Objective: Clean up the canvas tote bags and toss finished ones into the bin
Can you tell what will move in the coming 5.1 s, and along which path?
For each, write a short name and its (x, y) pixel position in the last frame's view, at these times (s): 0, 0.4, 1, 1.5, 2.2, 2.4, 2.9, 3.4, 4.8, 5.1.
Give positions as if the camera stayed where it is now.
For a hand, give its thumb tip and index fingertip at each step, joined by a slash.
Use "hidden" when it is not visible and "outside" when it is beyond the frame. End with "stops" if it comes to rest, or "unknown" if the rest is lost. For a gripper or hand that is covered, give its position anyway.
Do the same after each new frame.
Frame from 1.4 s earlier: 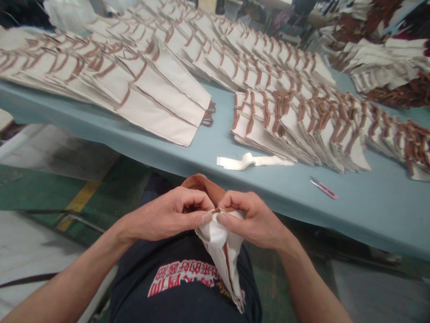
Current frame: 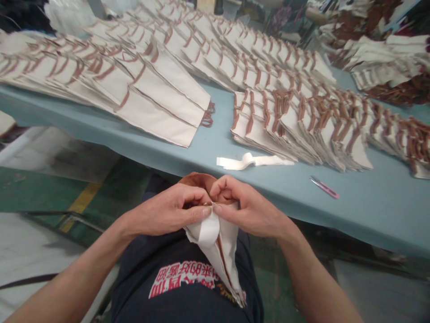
cream canvas tote bag with brown trim: (214, 231) (210, 228) (195, 200) (200, 197) (197, 203) (196, 204) (200, 214) (194, 209) (197, 233) (191, 234)
left hand: (215, 211)/(201, 222) (211, 207)/(197, 222) (205, 193)/(203, 205) (202, 187)/(202, 196) (197, 187)/(198, 198) (197, 189)/(197, 199) (197, 191)/(197, 201) (201, 193)/(199, 206) (202, 229)/(194, 238) (192, 226)/(181, 240)
right hand: (213, 208)/(214, 201) (215, 199)/(215, 194) (209, 209)/(215, 214) (205, 202)/(212, 197) (211, 203)/(217, 213) (212, 204)/(219, 216) (215, 203)/(220, 217) (215, 213)/(223, 226) (207, 237)/(215, 252) (201, 242)/(207, 256)

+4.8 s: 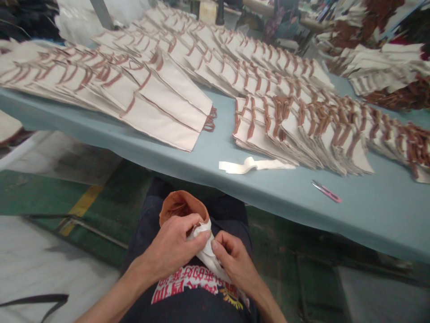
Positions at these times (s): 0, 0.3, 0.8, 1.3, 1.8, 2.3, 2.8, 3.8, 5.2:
cream canvas tote bag with brown trim: (200, 237) (193, 238) (194, 237) (196, 230) (200, 236) (198, 244) (200, 249) (202, 249) (208, 252)
left hand: (205, 233)/(197, 243) (194, 230)/(183, 244) (197, 214)/(187, 232) (203, 205)/(186, 223) (204, 233)/(190, 233) (190, 240)/(168, 251) (189, 245)/(180, 253) (205, 246)/(183, 244) (205, 233)/(197, 246)
right hand: (210, 242)/(218, 257) (203, 246)/(210, 261) (210, 240)/(212, 256) (216, 243)/(214, 255) (231, 252)/(226, 202) (185, 260)/(208, 231) (187, 257)/(217, 250) (203, 221)/(218, 241) (207, 238)/(224, 243)

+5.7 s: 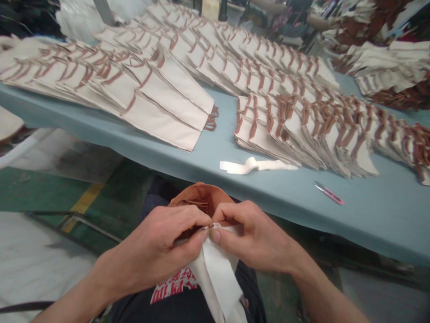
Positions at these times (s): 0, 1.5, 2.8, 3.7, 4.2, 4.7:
cream canvas tote bag with brown trim: (212, 249) (213, 243) (212, 247) (191, 234) (191, 223) (191, 219)
left hand: (201, 228)/(208, 236) (213, 228)/(191, 247) (213, 230)/(188, 245) (196, 200)/(173, 218) (181, 182)/(164, 201) (179, 186)/(157, 209)
right hand: (212, 233)/(223, 242) (218, 235)/(223, 247) (211, 224)/(221, 236) (206, 247)/(203, 236) (211, 227)/(225, 254) (262, 228)/(257, 231)

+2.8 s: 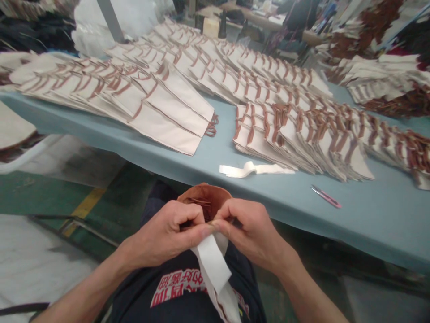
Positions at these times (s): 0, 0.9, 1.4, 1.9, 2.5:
cream canvas tote bag with brown trim: (212, 242) (192, 230) (192, 221) (192, 218) (188, 214)
left hand: (212, 226)/(189, 240) (197, 198)/(175, 216) (183, 183)/(167, 201) (181, 186)/(161, 207) (196, 203)/(178, 225)
right hand: (211, 221)/(220, 232) (206, 240)/(203, 233) (211, 226)/(224, 252) (259, 227)/(255, 231) (187, 238)/(201, 219)

